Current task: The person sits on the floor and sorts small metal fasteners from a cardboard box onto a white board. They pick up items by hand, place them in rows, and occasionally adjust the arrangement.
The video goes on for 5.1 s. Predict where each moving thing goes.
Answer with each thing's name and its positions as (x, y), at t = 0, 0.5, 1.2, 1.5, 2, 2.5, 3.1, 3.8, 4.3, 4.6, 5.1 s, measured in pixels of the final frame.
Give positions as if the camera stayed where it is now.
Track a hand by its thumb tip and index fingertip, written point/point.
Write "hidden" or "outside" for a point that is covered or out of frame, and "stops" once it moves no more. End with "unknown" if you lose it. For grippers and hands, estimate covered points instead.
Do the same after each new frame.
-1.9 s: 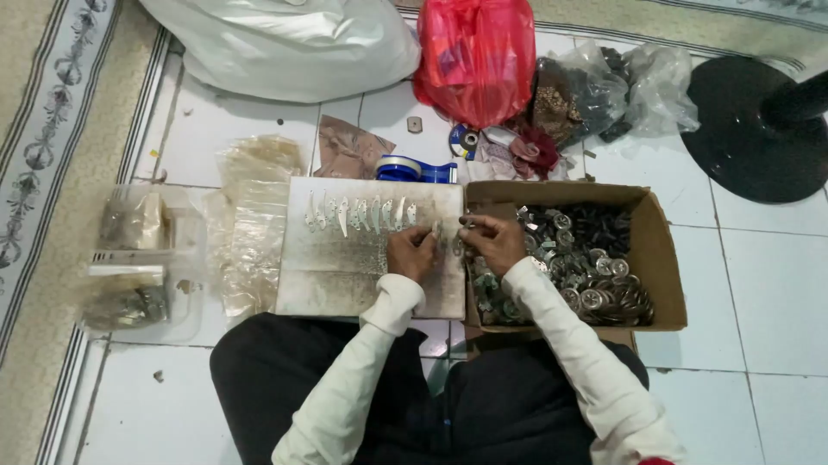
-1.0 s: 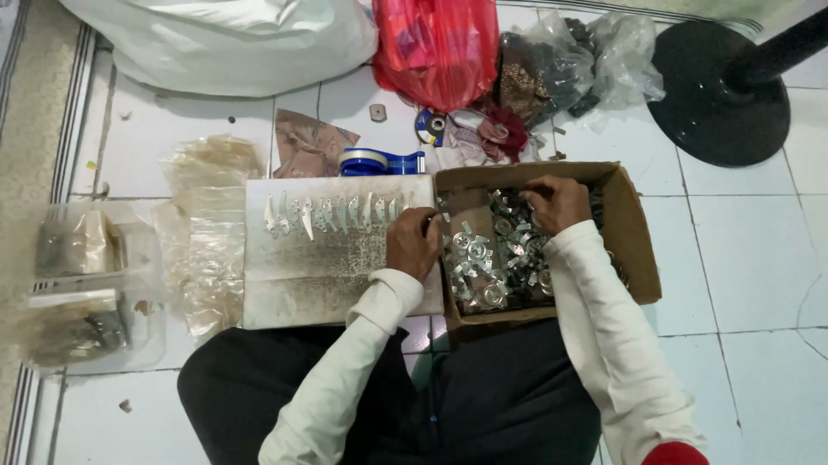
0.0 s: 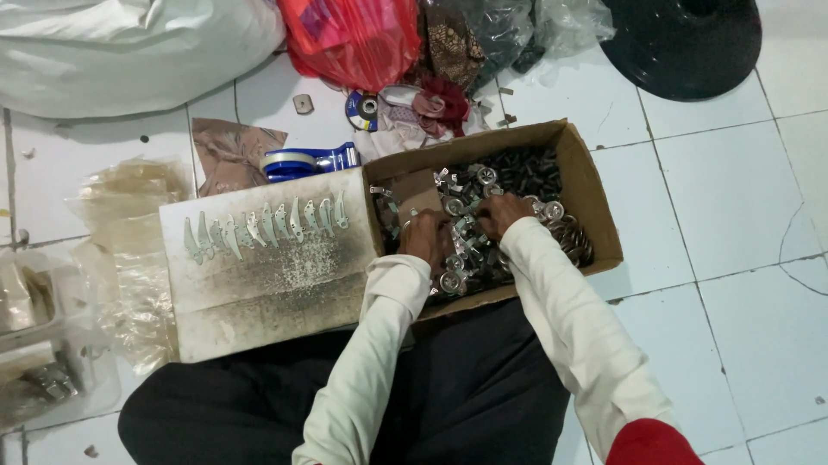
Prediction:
short silver metal blade: hidden hidden hidden hidden hidden hidden hidden hidden (319, 265) (204, 307) (206, 300)
long curved silver metal blade: hidden hidden hidden hidden hidden (518, 217) (519, 214) (510, 201) (372, 253) (241, 306) (217, 303)
left hand: (450, 233)/(447, 221) (470, 226)/(467, 208) (437, 206)/(436, 201) (438, 207)/(437, 201) (438, 208)/(438, 204) (437, 207)/(436, 202) (437, 206)/(439, 202) (441, 205)/(442, 200) (317, 274)/(319, 262) (200, 312)/(200, 304) (207, 306)/(198, 306)
right hand: (481, 216)/(482, 215) (463, 212)/(465, 210) (553, 215)/(557, 208) (538, 218)/(526, 207) (499, 230)/(525, 222) (526, 217)/(526, 218) (534, 218)/(536, 218) (519, 227)/(521, 210) (386, 273)/(391, 247) (258, 316)/(258, 294) (242, 314)/(245, 295)

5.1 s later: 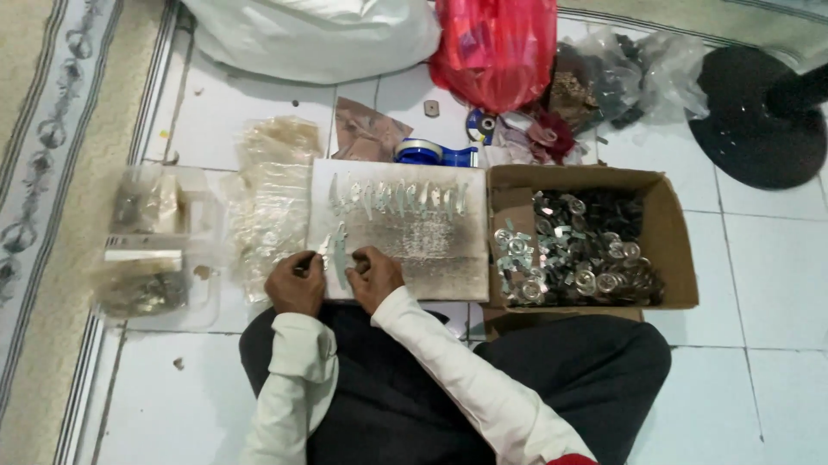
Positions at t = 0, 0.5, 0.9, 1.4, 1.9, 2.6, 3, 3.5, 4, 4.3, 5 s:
left hand: (319, 257)/(311, 254) (403, 268)/(406, 259) (536, 291)/(537, 288) (541, 293)/(532, 291) (552, 302)/(541, 306) (546, 314)/(539, 312) (543, 315)/(535, 313) (542, 314)/(532, 314) (549, 317)/(537, 312) (501, 277)/(500, 274) (274, 226)/(265, 222)
right hand: (349, 271)/(354, 255) (479, 308)/(474, 298) (573, 269)/(571, 268) (568, 233)/(563, 216) (528, 253)/(523, 236) (619, 226)/(623, 228) (557, 256)/(552, 251) (567, 261)/(563, 256) (560, 250)/(565, 243) (500, 239)/(508, 234) (325, 325)/(320, 318)

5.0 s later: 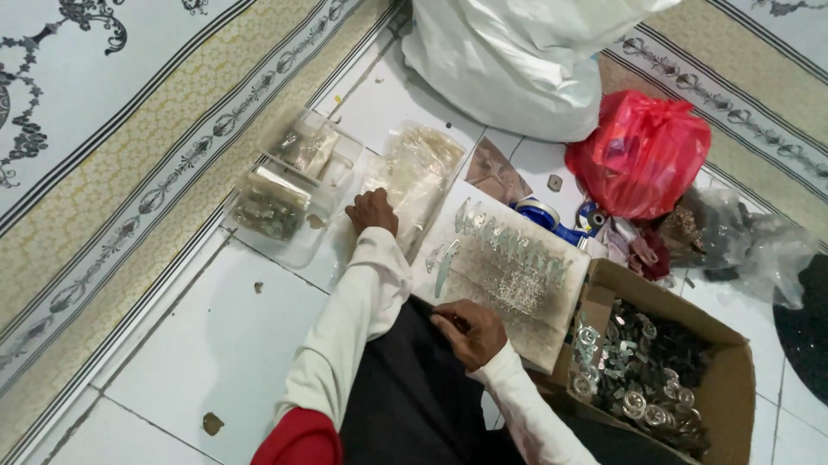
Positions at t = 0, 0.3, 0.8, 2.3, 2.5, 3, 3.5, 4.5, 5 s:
small clear plastic bag: (395, 207) (420, 243) (490, 318) (511, 325) (508, 316) (530, 295) (530, 290) (537, 291) (538, 288)
left hand: (389, 212)/(385, 205) (431, 230)/(431, 224) (481, 302)/(499, 292) (493, 330)/(510, 332) (505, 326)/(509, 328) (515, 282)/(514, 280) (511, 272)/(512, 270) (524, 264)/(525, 259) (520, 263)/(521, 257)
right hand: (433, 316)/(431, 308) (492, 293)/(494, 278) (553, 312)/(554, 289) (517, 326)/(525, 325) (513, 341)/(509, 316) (539, 270)/(558, 270) (551, 276)/(556, 273) (549, 260)/(558, 256) (541, 263)/(556, 265)

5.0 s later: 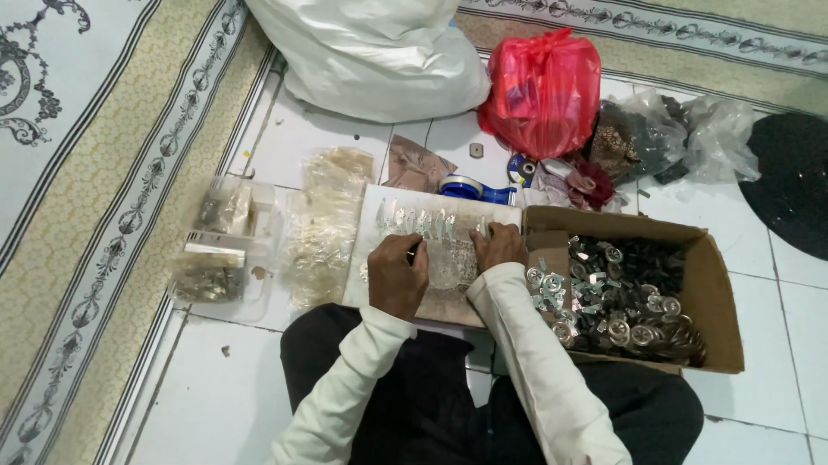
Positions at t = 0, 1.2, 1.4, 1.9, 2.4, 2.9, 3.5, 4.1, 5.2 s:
curved silver metal blade: (459, 227) (459, 227) (459, 227) (457, 224) (465, 241) (477, 271) hidden hidden hidden
small clear plastic bag: (446, 262) (435, 264) (439, 263) (430, 263) (441, 268) (455, 269) (431, 254) (424, 263) (433, 266)
left hand: (422, 245)/(421, 240) (421, 241)/(422, 234) (416, 242)/(415, 236) (415, 248)/(414, 239) (434, 252)/(432, 245) (450, 247)/(448, 241) (413, 232)/(408, 230) (417, 241)/(411, 238) (422, 241)/(418, 238)
right hand: (474, 233)/(491, 229) (450, 252)/(446, 239) (473, 229)/(471, 215) (455, 226)/(465, 222) (481, 236)/(493, 222) (485, 273)/(494, 261) (462, 232)/(466, 222) (435, 227)/(445, 225) (441, 226)/(457, 219)

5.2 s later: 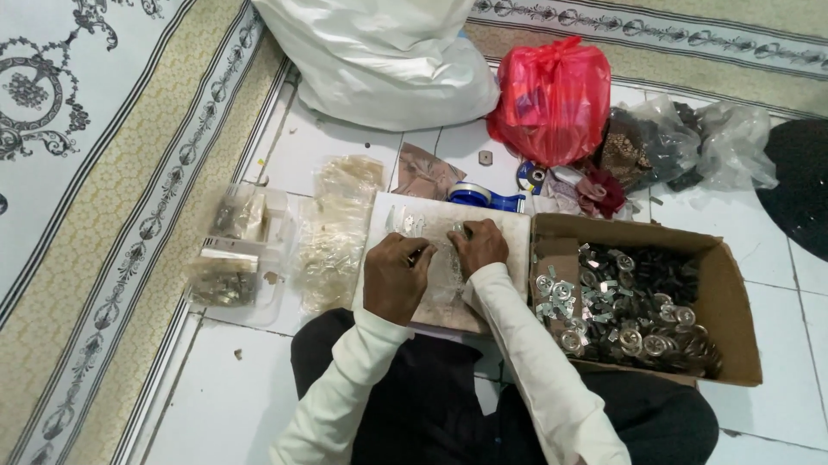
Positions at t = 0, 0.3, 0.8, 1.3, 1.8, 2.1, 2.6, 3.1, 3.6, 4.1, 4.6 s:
curved silver metal blade: (462, 232) (474, 224) (477, 222) (474, 223) (487, 211) (496, 212) hidden hidden hidden hidden hidden
curved silver metal blade: hidden hidden hidden hidden hidden hidden hidden (423, 225) (443, 225) (445, 237) (451, 259)
small clear plastic bag: (442, 274) (441, 272) (442, 273) (443, 273) (444, 272) (441, 270) (437, 273) (404, 273) (416, 269) (420, 271) (440, 274)
left hand: (432, 248)/(428, 245) (429, 250)/(424, 247) (428, 252)/(423, 248) (427, 253)/(424, 250) (426, 253)/(422, 251) (428, 252)/(423, 250) (427, 248)/(425, 243) (389, 244)/(386, 242) (404, 248)/(398, 246) (402, 250)/(398, 248) (423, 249)/(418, 246)
right hand: (451, 233)/(467, 226) (467, 231)/(475, 226) (463, 233)/(476, 225) (466, 234)/(475, 218) (479, 213)/(486, 207) (478, 210)/(484, 204) (432, 274)/(433, 259) (408, 227)/(428, 216) (437, 230)/(447, 223) (459, 237)/(467, 230) (460, 262)/(462, 248)

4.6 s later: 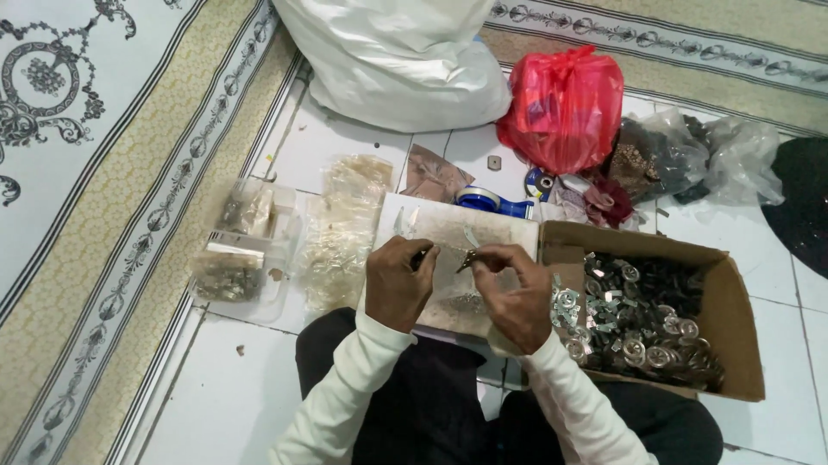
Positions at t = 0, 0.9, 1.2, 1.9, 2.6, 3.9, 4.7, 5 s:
curved silver metal blade: (471, 236) (504, 212) (476, 243) hidden hidden hidden hidden hidden
curved silver metal blade: (399, 221) (399, 221) (399, 221) (399, 221) (460, 208) hidden hidden hidden
small clear plastic bag: (452, 275) (436, 272) (439, 270) (412, 274) (416, 276) (386, 272) (395, 280) (388, 282)
left hand: (436, 250)/(430, 247) (419, 252)/(414, 250) (423, 248)/(417, 246) (395, 254)/(395, 253) (395, 257)/(394, 257) (364, 249)/(360, 248) (372, 253)/(371, 251) (366, 251)/(363, 249)
right hand: (473, 264)/(476, 250) (491, 215)/(495, 208) (490, 237)/(493, 227) (386, 228)/(426, 211) (453, 212)/(459, 206) (387, 280)/(395, 251) (399, 293)/(407, 289) (409, 316)/(407, 307)

